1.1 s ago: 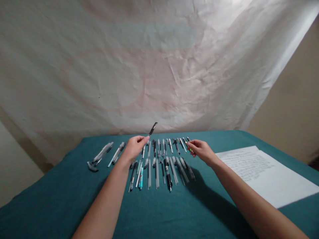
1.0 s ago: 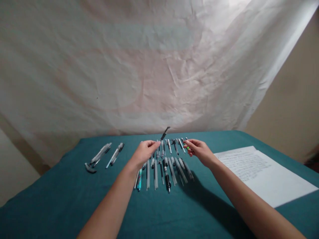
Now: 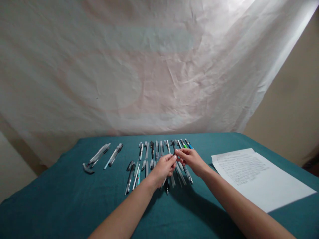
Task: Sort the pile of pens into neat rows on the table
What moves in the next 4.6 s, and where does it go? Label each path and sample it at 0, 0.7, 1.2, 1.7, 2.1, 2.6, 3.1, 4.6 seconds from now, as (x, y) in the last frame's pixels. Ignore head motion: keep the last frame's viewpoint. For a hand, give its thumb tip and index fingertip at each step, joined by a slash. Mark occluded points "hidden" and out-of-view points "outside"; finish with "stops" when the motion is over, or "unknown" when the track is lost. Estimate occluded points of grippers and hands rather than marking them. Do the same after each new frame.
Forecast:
clear pen with black grip: (170, 167) (169, 173) (169, 174) (169, 171) (170, 170) (175, 164) stops
left hand: (177, 155)/(180, 162) (175, 155)/(177, 158) (175, 155)/(176, 157) (172, 153)/(175, 155) (178, 155)/(181, 157) (179, 159)/(180, 164) stops
right hand: (178, 151)/(177, 157) (186, 148)/(187, 149) (185, 157)/(185, 158) (181, 152)/(180, 157) (177, 152)/(176, 156) (182, 148)/(179, 150) (181, 151)/(179, 151) (189, 164)/(189, 164)

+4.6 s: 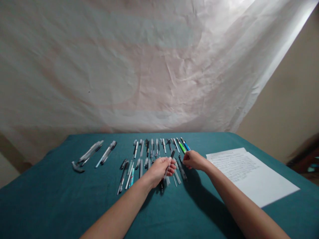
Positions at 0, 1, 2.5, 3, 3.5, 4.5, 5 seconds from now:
clear pen with black grip: (169, 164) (169, 163) (170, 162) (173, 161) (190, 171) stops
clear pen with black cap: (109, 153) (109, 153) (109, 153) (109, 153) (109, 153) (109, 150) (128, 141)
left hand: (173, 158)/(175, 163) (172, 157)/(175, 163) (173, 156)/(176, 160) (174, 157)/(176, 159) (153, 143)/(154, 144) (113, 153)/(112, 151) (128, 144)/(129, 143)
right hand: (184, 163)/(184, 163) (178, 149)/(176, 153) (182, 154)/(185, 158) (178, 148)/(177, 152) (183, 158)/(185, 158) (181, 156)/(183, 159) (178, 154)/(180, 158)

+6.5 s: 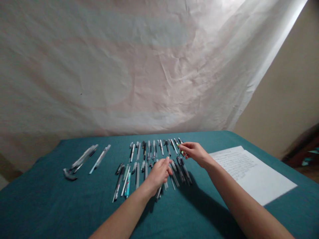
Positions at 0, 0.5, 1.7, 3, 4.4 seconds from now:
clear pen with black cap: (162, 180) (163, 178) (163, 178) (166, 172) (167, 173)
right hand: (180, 148)/(179, 149) (185, 159)/(186, 158) (169, 155)/(170, 159) (173, 152)/(172, 157) (189, 167)/(189, 165)

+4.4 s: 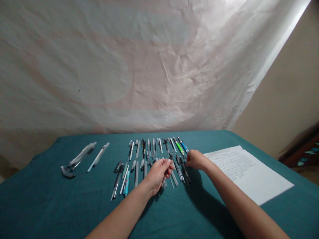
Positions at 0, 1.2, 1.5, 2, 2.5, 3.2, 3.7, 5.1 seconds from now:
clear pen with black cap: (167, 171) (170, 175) (171, 175) (170, 169) (167, 164) (200, 169) (198, 173) (181, 178)
thin ink refill: hidden (181, 149) (193, 153) (195, 174) (196, 176) (196, 176) (196, 176) hidden
translucent white pen: (100, 156) (100, 156) (100, 156) (100, 156) (100, 156) (100, 156) (100, 156) (93, 156)
left hand: (172, 160)/(173, 164) (176, 164)/(176, 169) (176, 165)/(177, 170) (173, 161)/(175, 165) (170, 157)/(171, 159) (168, 158)/(168, 157) (168, 159)/(168, 156) (105, 151)/(104, 151)
right hand: (189, 165)/(188, 164) (188, 137)/(186, 140) (191, 141)/(192, 144) (186, 159)/(190, 161) (176, 159)/(177, 163) (195, 165)/(197, 167) (192, 165)/(196, 169) (155, 153)/(160, 156)

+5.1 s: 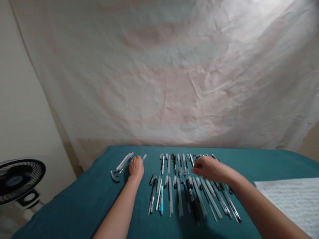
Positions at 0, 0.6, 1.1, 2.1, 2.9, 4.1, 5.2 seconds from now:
translucent white pen: (137, 164) (181, 162) (190, 166) (196, 168) (233, 184) (232, 191) (229, 191)
handwritten paper sheets: (297, 208) (297, 208) (297, 208) (297, 208) outside outside outside
left hand: (143, 161)/(142, 160) (183, 163)/(184, 162) (184, 160)/(186, 165) (186, 160)/(187, 166) (210, 161)/(216, 162) (220, 171)/(223, 181) (219, 172)/(221, 171)
right hand: (193, 170)/(198, 174) (186, 153)/(183, 155) (183, 155)/(182, 158) (185, 157)/(185, 160) (255, 174)/(261, 183) (219, 166)/(219, 177) (236, 177)/(235, 180)

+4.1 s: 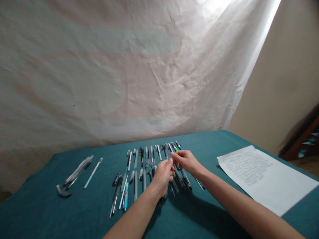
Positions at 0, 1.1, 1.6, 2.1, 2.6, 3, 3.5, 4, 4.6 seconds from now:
translucent white pen: (168, 174) (170, 175) (171, 175) (172, 175) (166, 158) (162, 156) stops
left hand: (173, 157)/(177, 165) (173, 158)/(176, 157) (174, 159)/(176, 159) (175, 160)/(177, 160) (166, 155)/(166, 154) (161, 153)/(162, 154) stops
right hand: (172, 153)/(174, 162) (190, 158)/(190, 161) (188, 156)/(189, 158) (176, 156)/(177, 161) (178, 155)/(177, 166) (176, 156)/(178, 168) (176, 160)/(178, 165) (178, 155)/(178, 165) (176, 159)/(177, 162)

